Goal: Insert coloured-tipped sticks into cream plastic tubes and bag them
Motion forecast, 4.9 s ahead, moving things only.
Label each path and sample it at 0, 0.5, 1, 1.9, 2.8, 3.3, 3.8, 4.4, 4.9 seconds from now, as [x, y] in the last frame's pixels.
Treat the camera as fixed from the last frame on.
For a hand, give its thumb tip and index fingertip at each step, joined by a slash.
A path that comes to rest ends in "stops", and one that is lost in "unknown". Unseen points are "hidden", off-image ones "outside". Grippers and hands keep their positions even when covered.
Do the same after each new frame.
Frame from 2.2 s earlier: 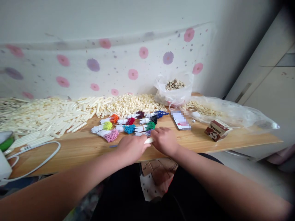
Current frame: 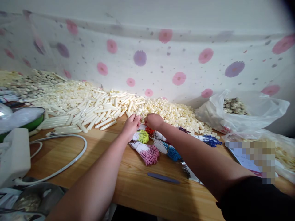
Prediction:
cream plastic tube: [138, 114] [144, 116] [137, 116] [140, 120] [159, 134] [156, 141] [160, 143] [166, 140] [167, 140]
orange-tipped stick: hidden hidden hidden hidden [170, 140] [222, 150] [186, 150] [175, 141] hidden
left hand: [140, 116]/[141, 120] [143, 117]/[147, 120] [141, 117]/[139, 120] [141, 124]/[139, 124] [167, 143]/[165, 144] [164, 141]/[163, 140] [167, 143]/[166, 144] [167, 144]/[167, 138] [167, 143]/[166, 138]
right hand: [147, 124]/[146, 124] [148, 114]/[144, 108] [150, 119]/[147, 120] [161, 122]/[159, 123] [175, 141]/[172, 137] [214, 155]/[219, 151] [190, 157]/[190, 155] [179, 145]/[176, 143] [179, 144]/[177, 145]

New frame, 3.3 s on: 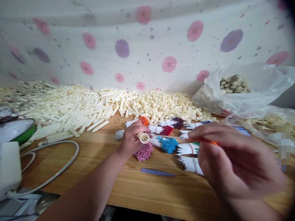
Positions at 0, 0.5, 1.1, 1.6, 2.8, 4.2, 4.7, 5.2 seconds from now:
cream plastic tube: [143, 137] [147, 139] [152, 134] [154, 134] [116, 112] [144, 128] [146, 128] [147, 130]
orange-tipped stick: [203, 141] [163, 146] [159, 136] hidden hidden hidden hidden hidden
left hand: [151, 135]/[151, 135] [154, 138]/[153, 139] [152, 139]/[156, 132] [154, 137]/[154, 132] [116, 112]/[124, 115] [155, 134]/[151, 137] [157, 136]/[152, 138] [158, 138]/[153, 140]
right hand: [196, 147]/[197, 144] [170, 152]/[166, 152] [164, 139]/[161, 136] [164, 138]/[162, 138] [130, 127]/[131, 127] unknown

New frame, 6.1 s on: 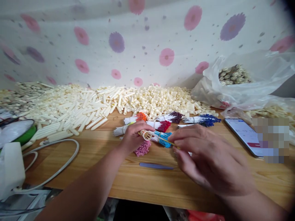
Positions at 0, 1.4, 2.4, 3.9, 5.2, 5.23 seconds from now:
cream plastic tube: [145, 134] [153, 127] [136, 117] [144, 127] [147, 133] [148, 133]
yellow-tipped stick: [165, 141] [158, 128] hidden hidden hidden hidden
left hand: [152, 134]/[154, 133] [151, 130]/[152, 124] [133, 115]/[142, 119] [154, 135]/[151, 140] [153, 136]/[153, 132] [153, 137]/[153, 131]
right hand: [174, 149]/[169, 155] [160, 129]/[158, 131] [145, 137]/[145, 139] [160, 131]/[155, 129] [160, 139]/[153, 135] [160, 139]/[153, 134]

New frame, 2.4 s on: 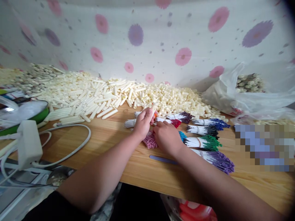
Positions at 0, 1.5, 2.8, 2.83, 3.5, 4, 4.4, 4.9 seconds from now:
cream plastic tube: [152, 110] [160, 121] [163, 127] [164, 127] [168, 123] [155, 111] [160, 112] [167, 129]
pink-tipped stick: hidden [165, 131] [176, 127] [176, 127] hidden hidden hidden hidden
left hand: [150, 109]/[156, 114] [169, 130]/[165, 134] [170, 130]/[168, 127] [170, 131]/[168, 126] [169, 126]/[167, 122] [156, 112]/[157, 111] [160, 116]/[158, 117] [165, 130]/[165, 128]
right hand: [157, 131]/[156, 133] [176, 127]/[171, 124] [181, 133]/[176, 128] [181, 133]/[175, 127] [180, 126]/[177, 127] [184, 115]/[182, 116] [175, 121]/[174, 122] [178, 121]/[175, 120]

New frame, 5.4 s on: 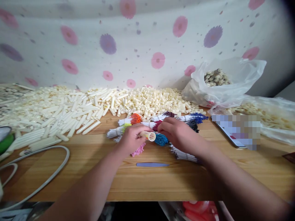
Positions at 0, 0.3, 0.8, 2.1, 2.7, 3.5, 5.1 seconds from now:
cream plastic tube: [147, 135] [140, 130] [139, 134] [150, 132] [145, 127] [152, 143] [152, 128]
left hand: [145, 135]/[151, 134] [150, 133]/[148, 136] [151, 131]/[149, 133] [150, 135]/[152, 128] [147, 130]/[146, 128] [145, 139]/[155, 141] [166, 129]/[165, 132]
right hand: [163, 131]/[159, 133] [157, 132]/[156, 127] [164, 130]/[161, 129] [161, 133]/[158, 134] [165, 131]/[163, 133] [172, 132]/[172, 135] [183, 129]/[178, 128]

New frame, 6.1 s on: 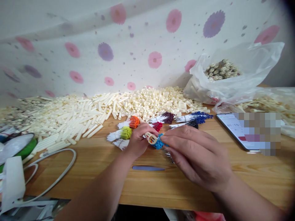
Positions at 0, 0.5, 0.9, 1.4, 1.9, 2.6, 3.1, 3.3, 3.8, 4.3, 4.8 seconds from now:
cream plastic tube: [150, 138] [150, 136] [152, 134] [154, 131] [148, 120] [144, 120] [153, 133] [152, 133] [145, 131] [145, 134] [150, 138]
light-blue-tipped stick: [162, 142] [161, 136] [159, 136] hidden hidden hidden hidden hidden hidden hidden hidden
dark-brown-tipped stick: hidden hidden hidden hidden hidden hidden [155, 146] [154, 146] [155, 142] [174, 126] [161, 143]
left hand: [157, 135]/[157, 137] [156, 134]/[155, 137] [157, 142]/[159, 131] [153, 134]/[157, 127] [144, 124]/[148, 122] [143, 121]/[145, 120] [159, 134]/[156, 138] [161, 138]/[159, 141] [160, 136]/[159, 140] [156, 129]/[155, 132] [158, 133]/[156, 136]
right hand: [170, 148]/[157, 143] [169, 142]/[159, 138] [165, 138]/[161, 140] [164, 133]/[159, 134] [176, 111]/[173, 112] [172, 110]/[171, 111] [164, 132]/[162, 136] [164, 133]/[161, 135] [164, 131]/[159, 131] [194, 129]/[191, 126] [171, 151]/[163, 151]

